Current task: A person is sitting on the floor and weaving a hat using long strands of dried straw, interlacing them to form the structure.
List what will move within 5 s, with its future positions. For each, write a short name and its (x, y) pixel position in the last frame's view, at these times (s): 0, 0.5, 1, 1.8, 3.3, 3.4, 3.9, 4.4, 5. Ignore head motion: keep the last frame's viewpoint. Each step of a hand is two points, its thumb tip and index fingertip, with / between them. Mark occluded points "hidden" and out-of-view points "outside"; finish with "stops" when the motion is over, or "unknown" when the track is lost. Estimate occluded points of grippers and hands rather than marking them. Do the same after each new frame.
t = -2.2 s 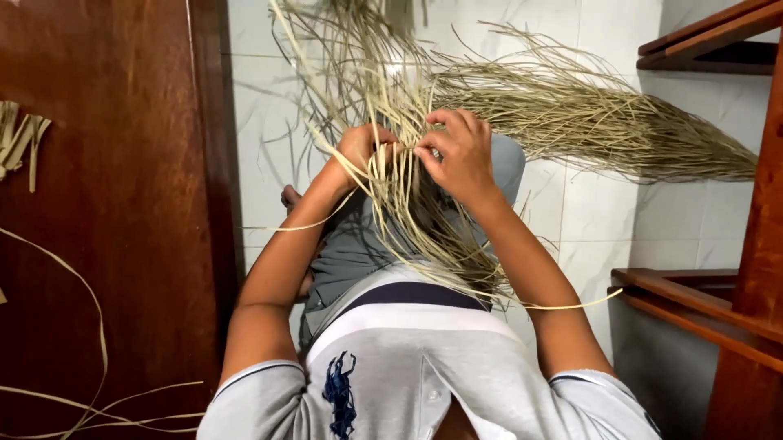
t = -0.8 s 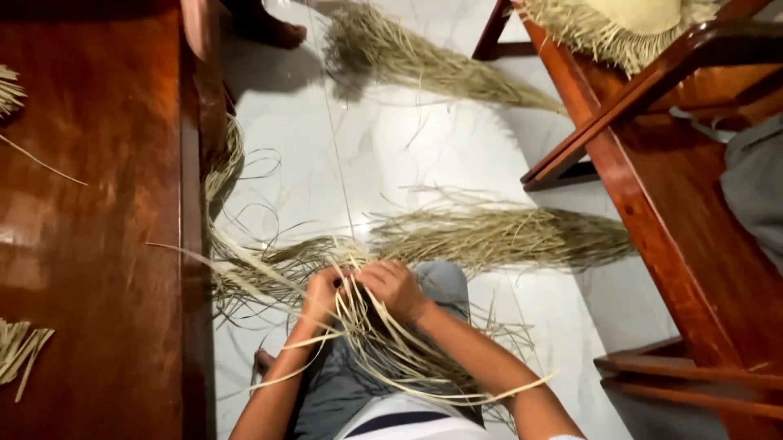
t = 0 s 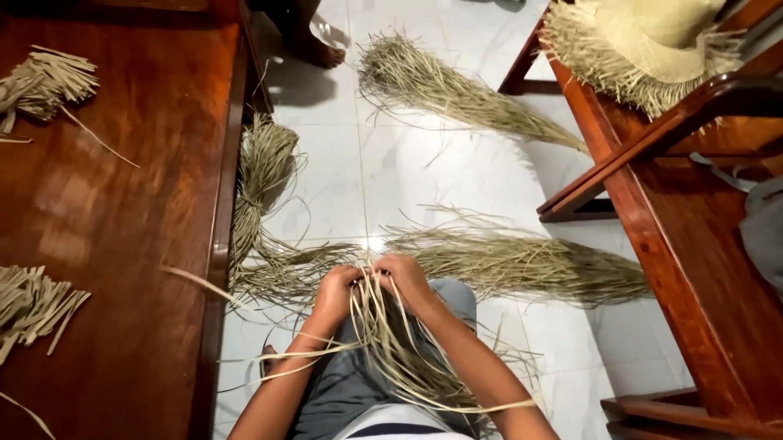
partly woven straw hat with long loose strands: (377, 296) (374, 298) (368, 299) (369, 294) (382, 295) (383, 294) (375, 293) (372, 284) (363, 282)
left hand: (364, 285)/(364, 278) (362, 292)/(363, 288) (369, 285)/(366, 279) (371, 291)/(367, 282) (383, 295)/(386, 291) (382, 296)/(382, 294) (382, 284)/(376, 287) (367, 275)/(364, 277) (371, 269)/(370, 266)
right hand: (374, 275)/(375, 271) (374, 280)/(375, 277) (368, 288)/(373, 286) (377, 287)/(378, 285) (380, 265)/(387, 267) (381, 262)/(385, 261) (386, 295)/(393, 296) (371, 343)/(374, 341) (367, 278)/(369, 254)

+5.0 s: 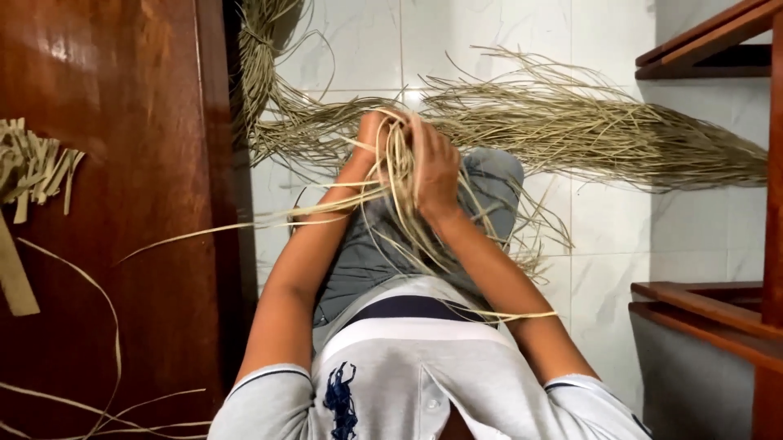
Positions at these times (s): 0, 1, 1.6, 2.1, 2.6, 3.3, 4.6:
partly woven straw hat with long loose strands: (399, 149) (418, 153) (417, 142) (417, 143) (403, 148) (408, 148) (409, 147)
left hand: (410, 133)/(409, 129) (417, 146)/(406, 140) (415, 129)/(418, 117) (413, 134)/(417, 121) (353, 107)/(367, 109) (389, 150)/(384, 148) (398, 151)/(385, 156)
right hand: (403, 145)/(409, 113) (448, 161)/(439, 164) (375, 297)/(355, 276) (424, 171)/(423, 138) (417, 185)/(430, 153) (427, 214)/(428, 169) (385, 179)/(377, 177)

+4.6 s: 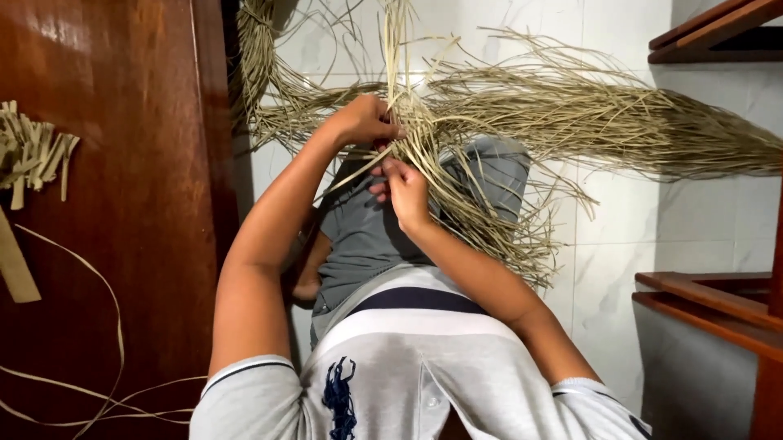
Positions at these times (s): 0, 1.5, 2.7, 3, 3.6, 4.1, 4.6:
partly woven straw hat with long loose strands: (414, 132) (424, 143) (418, 145) (411, 140) (415, 128) (417, 105) (428, 134)
left hand: (401, 136)/(388, 141) (422, 140)/(414, 145) (418, 147)/(407, 141) (406, 131)/(401, 128) (414, 115)/(404, 114) (388, 30)/(388, 34) (320, 105)/(380, 162)
right hand: (388, 165)/(379, 163) (382, 170)/(380, 169) (383, 185)/(399, 157) (410, 150)/(426, 125) (417, 180)/(449, 153) (426, 198)/(418, 202) (446, 217)/(437, 217)

